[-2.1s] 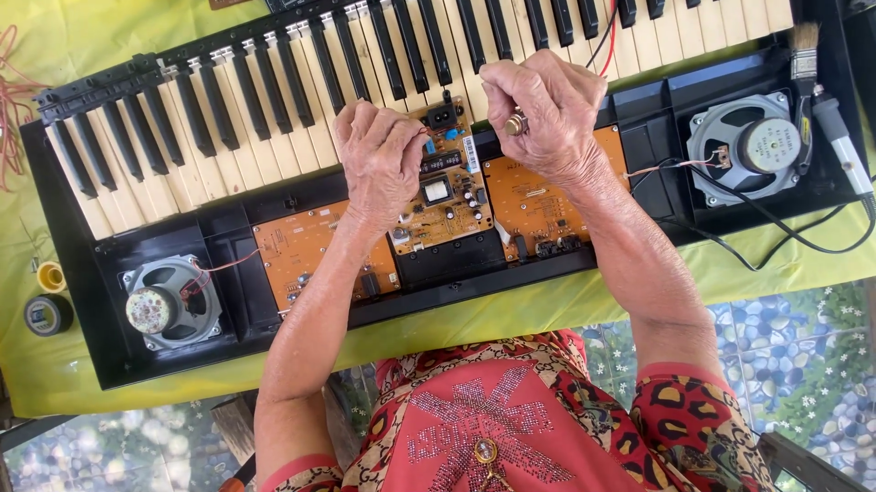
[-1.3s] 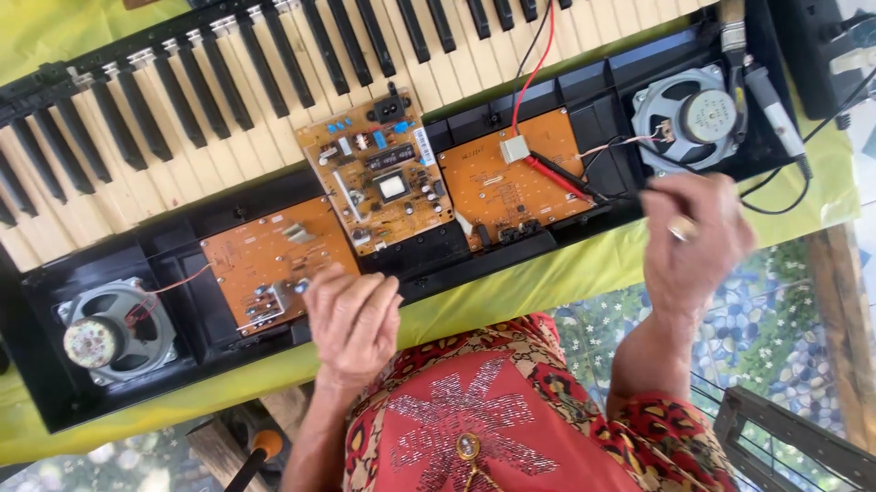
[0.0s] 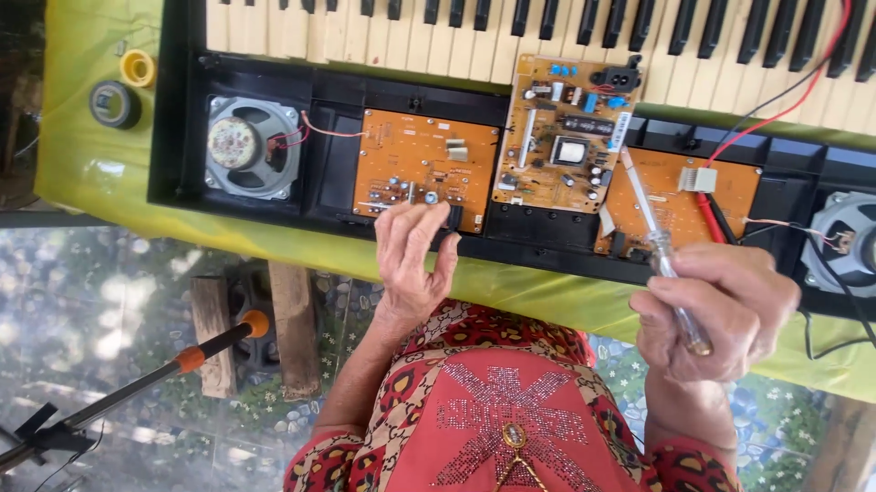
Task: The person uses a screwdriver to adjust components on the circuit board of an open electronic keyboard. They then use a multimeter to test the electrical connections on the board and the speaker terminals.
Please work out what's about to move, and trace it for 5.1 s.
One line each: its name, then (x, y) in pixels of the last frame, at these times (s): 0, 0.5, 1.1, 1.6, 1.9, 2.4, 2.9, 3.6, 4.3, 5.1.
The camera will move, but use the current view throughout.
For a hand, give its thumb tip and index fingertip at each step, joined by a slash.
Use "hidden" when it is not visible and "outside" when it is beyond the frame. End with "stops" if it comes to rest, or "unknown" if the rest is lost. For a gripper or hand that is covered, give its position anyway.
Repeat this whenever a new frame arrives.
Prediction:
clear-handled tester screwdriver: (665, 260) (740, 133) (719, 141) (715, 91) (732, 92) (706, 128) (692, 123) (683, 144) (721, 169) (710, 179)
power supply circuit board: (568, 133) (553, 135) (549, 134) (550, 135) (549, 140) (545, 173) stops
left hand: (456, 236)/(444, 207) (499, 129)/(504, 95) (487, 109)/(498, 93) (488, 109)/(504, 87) (483, 110)/(501, 87) (488, 144)/(508, 114) (493, 141)/(501, 141) (484, 134)/(526, 98) (497, 132)/(527, 106) (489, 143)/(528, 113)
right hand: (643, 302)/(667, 278) (746, 155)/(754, 138) (602, 87)/(616, 55) (589, 81)/(598, 83) (595, 72)/(604, 77) (582, 119)/(592, 116) (575, 121)/(584, 115) (566, 136)/(576, 118) (611, 137)/(618, 108) (616, 145)/(608, 102)

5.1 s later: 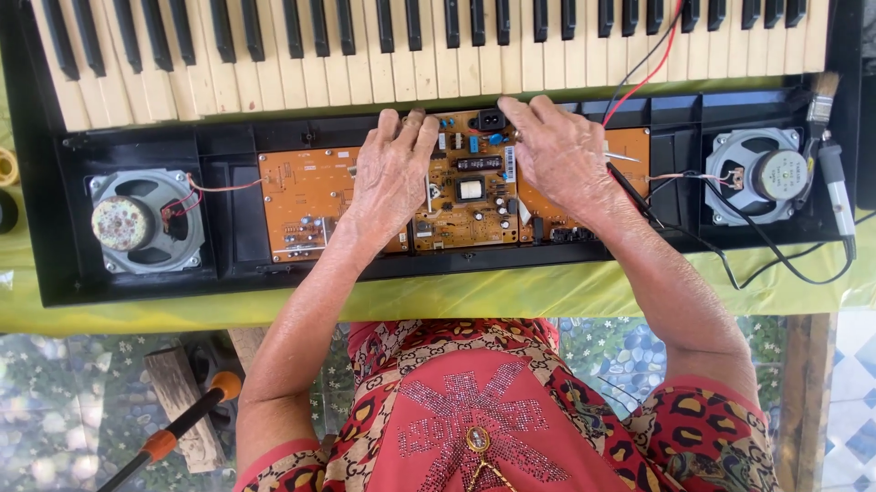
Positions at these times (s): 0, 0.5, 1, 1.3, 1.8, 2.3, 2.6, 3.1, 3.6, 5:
clear-handled tester screwdriver: (613, 156) (628, 171) (628, 264) (624, 261) (684, 278) (711, 239) (754, 271) (663, 282) (786, 315) (577, 286)
red multimeter probe: (627, 194) (627, 194) (627, 194) (627, 194) (627, 194) (621, 174) (640, 192) (510, 268) (445, 262) (393, 268)
black multimeter probe: (630, 187) (630, 187) (630, 187) (630, 187) (630, 187) (625, 171) (645, 195) (526, 263) (430, 269) (381, 273)
left hand: (403, 161)/(431, 126) (400, 162)/(429, 127) (469, 281)/(459, 239) (470, 273)/(461, 235) (473, 273)/(461, 234) (479, 275)/(463, 236) (484, 280)/(481, 242) (520, 270)/(537, 249) (414, 270)/(419, 252) (371, 269)/(375, 260)
right hand: (523, 138)/(503, 101) (527, 141)/(515, 102) (498, 249)/(519, 223) (494, 259)/(514, 225) (572, 220)/(592, 198) (625, 191)/(646, 192) (639, 208)/(652, 204) (519, 278)/(534, 269) (813, 315)/(773, 302) (579, 292)/(587, 287)

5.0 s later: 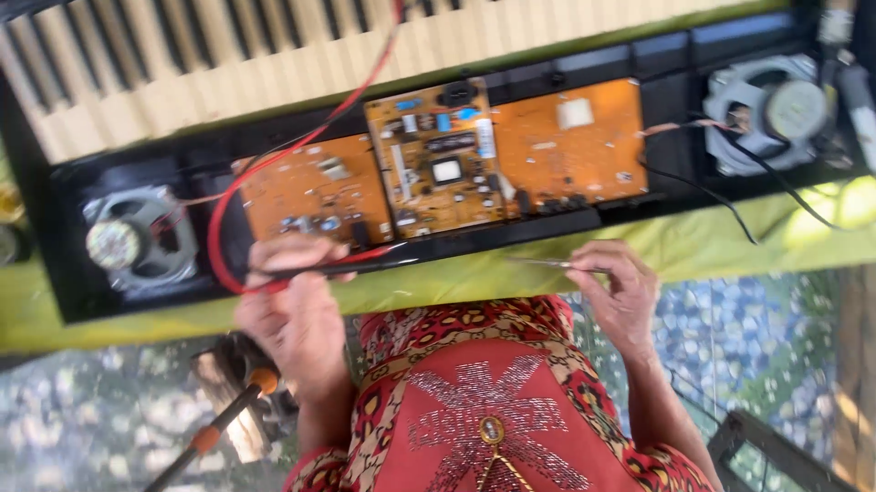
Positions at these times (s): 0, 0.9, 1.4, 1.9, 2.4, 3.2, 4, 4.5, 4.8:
clear-handled tester screwdriver: (558, 264) (544, 252) (555, 261) stops
red multimeter probe: (335, 264) (329, 314) (318, 346) (165, 309) (52, 277) (68, 253) (72, 264) stops
black multimeter probe: (328, 269) (347, 301) (339, 318) (238, 240) (158, 218) (124, 229) (150, 233) stops
left hand: (313, 266)/(322, 257) (375, 303)/(363, 285) (348, 315)/(344, 307) (196, 292)/(181, 286) (79, 260)/(69, 258) (94, 237)/(71, 226) (93, 248)/(69, 238) (92, 244)/(64, 236) (99, 242)/(84, 240)
right hand: (567, 269)/(576, 264) (532, 284)/(543, 266) (347, 328)/(325, 302) (248, 255)/(248, 247) (176, 229)/(162, 228) (124, 236)/(122, 236) (145, 240)/(139, 240) stops

